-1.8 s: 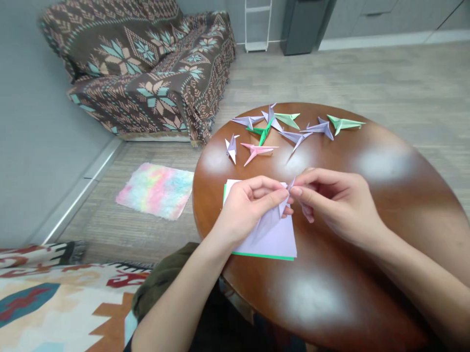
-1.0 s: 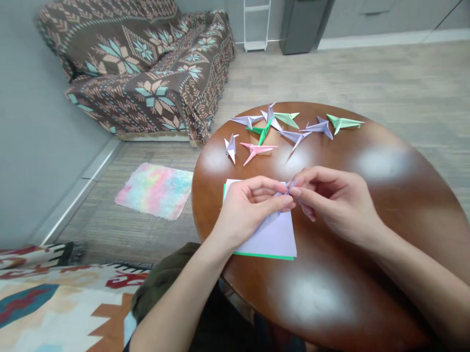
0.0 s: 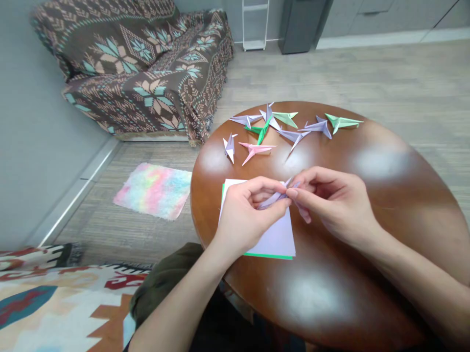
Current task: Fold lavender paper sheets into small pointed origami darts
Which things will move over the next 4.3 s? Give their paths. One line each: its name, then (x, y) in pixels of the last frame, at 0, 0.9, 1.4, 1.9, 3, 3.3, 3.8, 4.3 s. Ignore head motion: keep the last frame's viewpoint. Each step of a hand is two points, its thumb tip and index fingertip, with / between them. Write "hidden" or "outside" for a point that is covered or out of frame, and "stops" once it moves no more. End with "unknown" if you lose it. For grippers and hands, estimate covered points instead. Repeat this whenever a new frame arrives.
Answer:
partly folded lavender origami paper: (272, 200) (276, 194) (287, 199) (288, 204) (294, 207) (295, 210) (287, 204) (281, 201)
left hand: (303, 203)/(289, 195) (298, 199)/(279, 186) (291, 190)/(279, 189) (281, 182)/(272, 183) (294, 189)/(284, 190) (293, 188)/(286, 192) (287, 186)/(278, 191) (278, 179)/(271, 191)
right hand: (285, 196)/(293, 195) (310, 165)/(316, 176) (284, 195)/(290, 201) (283, 194)/(286, 203) (285, 194)/(288, 200) (286, 194)/(288, 199) (291, 201)/(290, 202) (289, 202)/(289, 205)

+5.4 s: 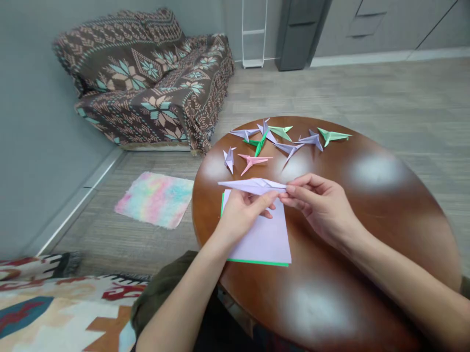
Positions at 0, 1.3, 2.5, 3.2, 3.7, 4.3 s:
partly folded lavender origami paper: (255, 186) (251, 186) (273, 182) (257, 207) (266, 206) (267, 209)
left hand: (278, 196)/(275, 194) (270, 195)/(261, 205) (288, 208)/(278, 212) (251, 195)/(254, 175) (279, 208)/(281, 200) (295, 208)/(284, 209)
right hand: (286, 187)/(293, 188) (276, 207)/(279, 216) (279, 216)/(285, 223) (282, 214)/(286, 214) (277, 203)/(282, 202) (280, 204)/(291, 209)

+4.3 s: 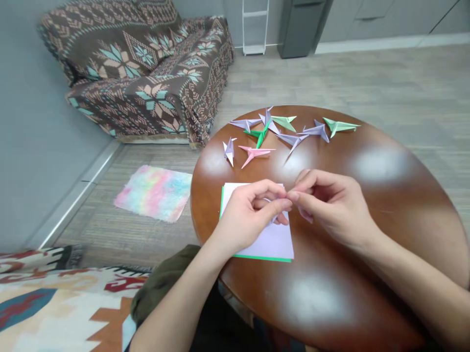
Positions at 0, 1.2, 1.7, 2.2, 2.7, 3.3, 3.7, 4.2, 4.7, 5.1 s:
partly folded lavender origami paper: (270, 203) (273, 224) (273, 223) (278, 207) (275, 206) (273, 204) (281, 195) (288, 202) (279, 202) (283, 208)
left hand: (302, 203)/(288, 203) (294, 195)/(291, 206) (302, 198)/(292, 205) (303, 197)/(289, 198) (303, 198)/(294, 203) (301, 199)/(291, 198) (302, 198)/(282, 182) (307, 204)/(292, 207) (287, 188)/(279, 189) (283, 190)/(276, 197)
right hand: (285, 198)/(297, 203) (288, 196)/(293, 196) (290, 193)/(295, 197) (289, 190)/(293, 197) (286, 196)/(293, 199) (285, 196)/(294, 197) (284, 193)/(293, 194) (311, 164)/(338, 183) (278, 196)/(281, 199) (285, 203)/(286, 206)

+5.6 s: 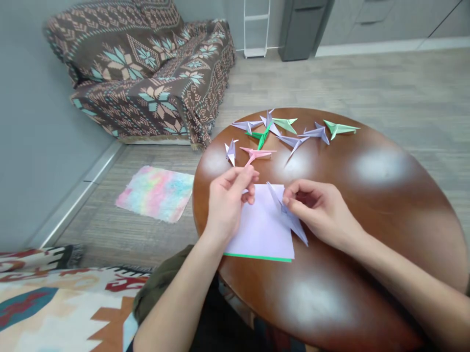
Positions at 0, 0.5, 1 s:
partly folded lavender origami paper: (289, 214) (275, 198) (291, 186)
left hand: (259, 169)/(260, 179) (265, 175)/(257, 188) (285, 160)/(271, 165)
right hand: (288, 206)/(287, 209) (289, 205)/(289, 208) (290, 186)/(301, 181)

